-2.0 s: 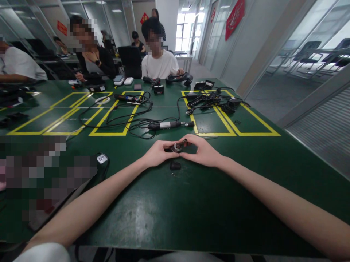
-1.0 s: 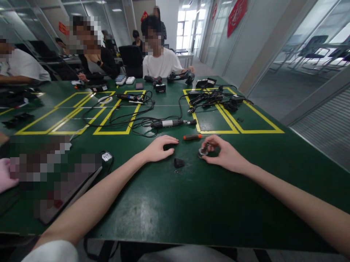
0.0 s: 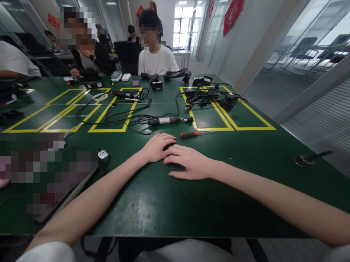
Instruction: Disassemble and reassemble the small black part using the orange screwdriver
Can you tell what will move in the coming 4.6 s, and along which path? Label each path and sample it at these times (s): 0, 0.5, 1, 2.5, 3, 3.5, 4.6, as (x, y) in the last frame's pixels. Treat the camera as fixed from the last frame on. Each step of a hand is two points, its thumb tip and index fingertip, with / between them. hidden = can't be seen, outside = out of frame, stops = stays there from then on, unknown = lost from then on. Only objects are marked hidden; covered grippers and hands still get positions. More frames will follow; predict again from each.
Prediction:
black part with round metal base and stem: (310, 159) (310, 159) (310, 159) (310, 159) (304, 158) (297, 154) hidden
small black plastic cover: (176, 167) (225, 163) (277, 160) (333, 152) (317, 154) (303, 153) hidden
right hand: (171, 174)/(165, 167) (196, 160)/(196, 164) (261, 158)/(261, 159) (314, 155)/(324, 153) (295, 155)/(307, 154) (295, 152)/(294, 152) (276, 159)/(269, 157)

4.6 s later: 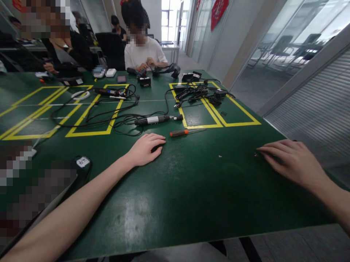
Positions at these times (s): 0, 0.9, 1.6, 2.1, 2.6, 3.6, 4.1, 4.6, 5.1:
black part with round metal base and stem: hidden (290, 143) (275, 150) stops
right hand: (261, 154)/(255, 151) (254, 155)/(253, 156) (283, 150)/(280, 146) (282, 144)/(284, 144) (277, 150)/(279, 149) (277, 151)/(279, 150) (277, 152)/(277, 151) (269, 140)/(295, 142) (274, 146)/(289, 142)

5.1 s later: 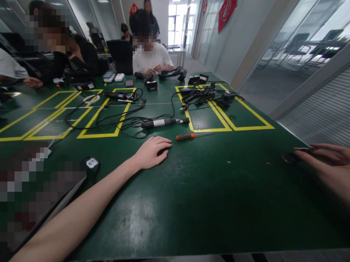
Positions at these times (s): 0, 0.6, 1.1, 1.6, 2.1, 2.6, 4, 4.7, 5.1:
right hand: (291, 153)/(310, 149) (283, 149)/(304, 150) (277, 148)/(299, 146) (273, 165)/(273, 158) (268, 168)/(265, 165) (271, 169)/(272, 165) (271, 170)/(272, 169) (282, 165)/(280, 162) unknown

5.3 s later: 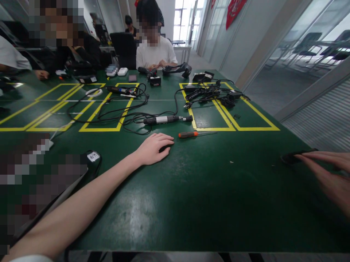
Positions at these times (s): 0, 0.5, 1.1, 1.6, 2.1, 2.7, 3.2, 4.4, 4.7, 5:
right hand: (301, 159)/(300, 159) (295, 154)/(298, 154) (290, 155)/(295, 156) (289, 154)/(292, 155) (297, 153)/(301, 156) (299, 159)/(302, 159) unknown

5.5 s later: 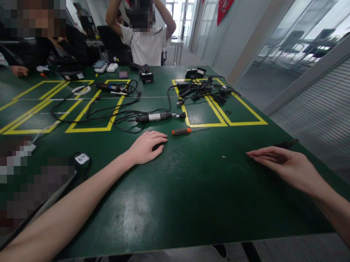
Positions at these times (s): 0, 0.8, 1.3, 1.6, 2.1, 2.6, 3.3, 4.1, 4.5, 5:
black part with round metal base and stem: (283, 145) (283, 145) (283, 145) (283, 145) (283, 145) (283, 145) (275, 149) stops
right hand: (252, 159)/(252, 156) (251, 159)/(249, 158) (248, 158)/(247, 158) (247, 159)/(247, 162) (249, 160)/(249, 163) (254, 161)/(248, 162) (281, 149)/(276, 147) (277, 148)/(276, 149) (276, 150)/(278, 153) (275, 150)/(277, 154)

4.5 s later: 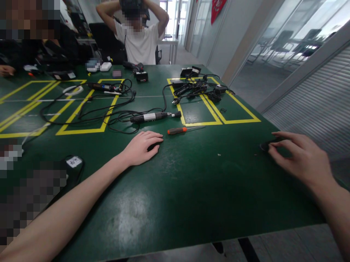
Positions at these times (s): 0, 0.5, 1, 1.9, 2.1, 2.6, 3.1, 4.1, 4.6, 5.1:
orange-handled screwdriver: (183, 130) (183, 130) (183, 130) (173, 144) (169, 148) (169, 149) (172, 141) (163, 145) (160, 148) (160, 148)
left hand: (159, 146)/(164, 143) (159, 146)/(164, 143) (161, 145)/(165, 142) (167, 148)/(172, 143) (163, 153)/(166, 150) (162, 153)/(166, 150) (165, 147)/(168, 143) (164, 132)/(163, 130) (166, 133)/(163, 133) (166, 133)/(163, 133)
right hand: (269, 147)/(271, 149) (268, 147)/(270, 150) (265, 144)/(277, 137) (261, 146)/(271, 134) (262, 146)/(274, 135) (264, 153)/(265, 151) (255, 155)/(254, 155) (273, 146)/(268, 144) (279, 134)/(279, 137) (266, 140)/(268, 142)

